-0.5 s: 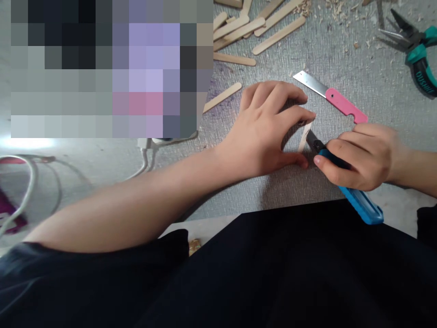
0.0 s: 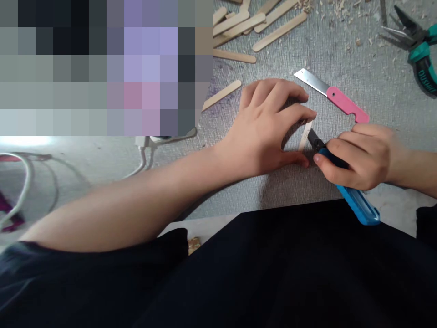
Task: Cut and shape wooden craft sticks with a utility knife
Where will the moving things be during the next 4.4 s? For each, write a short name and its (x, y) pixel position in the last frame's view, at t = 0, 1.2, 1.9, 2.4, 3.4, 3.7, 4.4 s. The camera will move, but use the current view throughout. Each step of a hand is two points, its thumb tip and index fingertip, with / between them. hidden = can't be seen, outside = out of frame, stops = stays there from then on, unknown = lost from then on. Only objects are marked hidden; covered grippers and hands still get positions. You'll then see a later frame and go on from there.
blue utility knife: (345, 180) (354, 181) (353, 175) (351, 174) (352, 175) (350, 177) (358, 162)
notched wooden craft stick: (305, 136) (299, 135) (296, 123) (302, 121) (295, 125) (292, 131) (311, 119)
left hand: (304, 154)/(312, 120) (299, 161)/(301, 113) (314, 148)/(290, 106) (302, 136)/(312, 100) (308, 144)/(312, 102) (301, 133)/(310, 115) (292, 113)/(305, 110)
right hand: (322, 156)/(320, 162) (328, 155)/(322, 158) (318, 158)/(313, 153) (320, 152)/(315, 152) (319, 157)/(313, 156) (316, 160)/(315, 159) (328, 146)/(318, 144)

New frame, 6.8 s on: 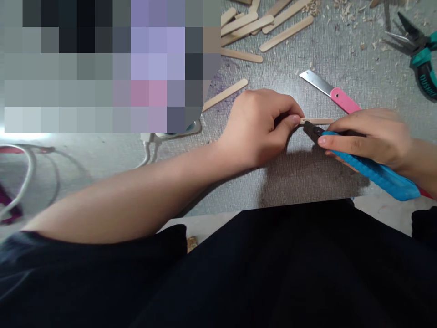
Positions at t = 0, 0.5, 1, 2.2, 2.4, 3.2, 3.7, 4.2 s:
blue utility knife: (361, 161) (356, 164) (363, 164) (358, 165) (360, 164) (349, 170) (354, 166) (345, 167)
left hand: (295, 120)/(300, 126) (297, 116)/(292, 128) (297, 107)/(272, 127) (298, 108)/(270, 128) (298, 107)/(270, 127) (297, 105)/(269, 126) (298, 104)/(270, 126) (301, 102)/(269, 127)
right hand: (321, 144)/(323, 145) (324, 148)/(318, 144) (315, 143)/(327, 159) (316, 153)/(325, 158) (315, 152)/(324, 154) (317, 166)/(319, 160) (328, 156)/(315, 154) (318, 163)/(324, 155)

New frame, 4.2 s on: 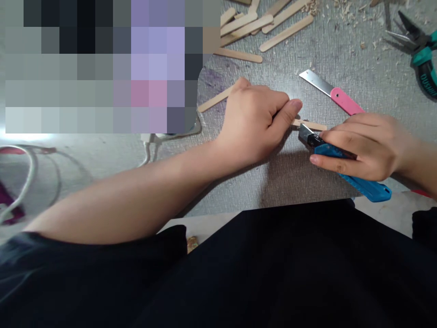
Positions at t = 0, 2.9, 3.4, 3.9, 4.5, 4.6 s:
blue utility knife: (345, 167) (347, 172) (372, 151) (380, 139) (336, 139) (337, 139)
notched wooden craft stick: (310, 125) (317, 144) (320, 132) (321, 128) (313, 127) (313, 127)
left hand: (301, 102)/(269, 127) (321, 150)/(297, 151) (312, 139)/(284, 142) (311, 115)/(287, 139) (312, 121)/(279, 141) (312, 121)/(281, 142)
right hand: (319, 163)/(325, 155) (329, 164)/(327, 173) (319, 168)/(316, 159) (335, 135)/(333, 131) (324, 128)/(311, 126) (325, 128)/(313, 129)

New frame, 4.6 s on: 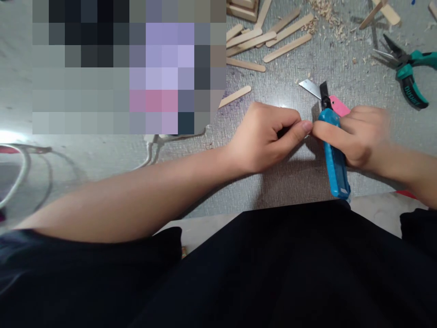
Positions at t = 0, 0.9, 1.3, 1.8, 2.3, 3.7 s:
blue utility knife: (333, 142) (381, 149) (374, 157) (376, 154) (379, 140) (378, 144)
left hand: (310, 125)/(281, 144) (298, 123)/(274, 142) (298, 121)/(274, 142) (301, 123)/(281, 143) stops
right hand: (322, 131)/(311, 132) (351, 145)/(328, 136) (336, 150)/(332, 142) (337, 146)/(333, 144) (343, 135)/(333, 126) (343, 136)/(338, 132)

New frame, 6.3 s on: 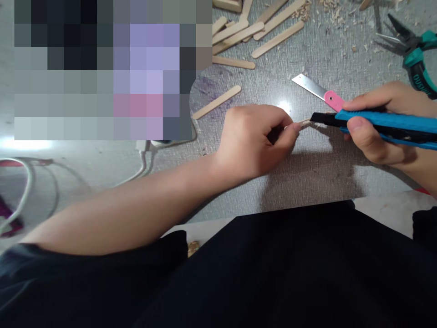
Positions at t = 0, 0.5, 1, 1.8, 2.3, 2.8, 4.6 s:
blue utility knife: hidden (384, 120) hidden hidden hidden hidden (377, 96)
notched wooden craft stick: (305, 123) (305, 124) (301, 110) (303, 120) (305, 120) (304, 117) (313, 99)
left hand: (301, 125)/(287, 140) (297, 126)/(287, 140) (289, 111)/(280, 134) (290, 116)/(287, 137) (288, 116)/(287, 138) (291, 114)/(287, 136) (282, 104)/(289, 99)

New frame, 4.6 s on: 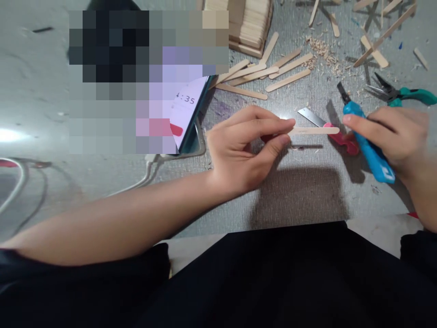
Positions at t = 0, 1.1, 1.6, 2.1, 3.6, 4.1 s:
blue utility knife: (365, 137) (366, 108) stops
notched wooden craft stick: (314, 131) (301, 109) (295, 98) (312, 130) (315, 135) (305, 113)
plain wooden craft stick: (288, 80) (283, 82) (306, 119) (307, 129) (324, 131) (321, 130)
left hand: (288, 133)/(295, 129) (287, 118)/(276, 114) (283, 108)/(270, 110) (295, 141)/(291, 140) (311, 139)/(291, 153) (304, 129)/(287, 138)
right hand: (346, 128)/(343, 120) (300, 84)/(297, 90) (314, 135)/(336, 153) (297, 144)/(318, 163) (331, 134)/(327, 144) (333, 142)/(337, 152)

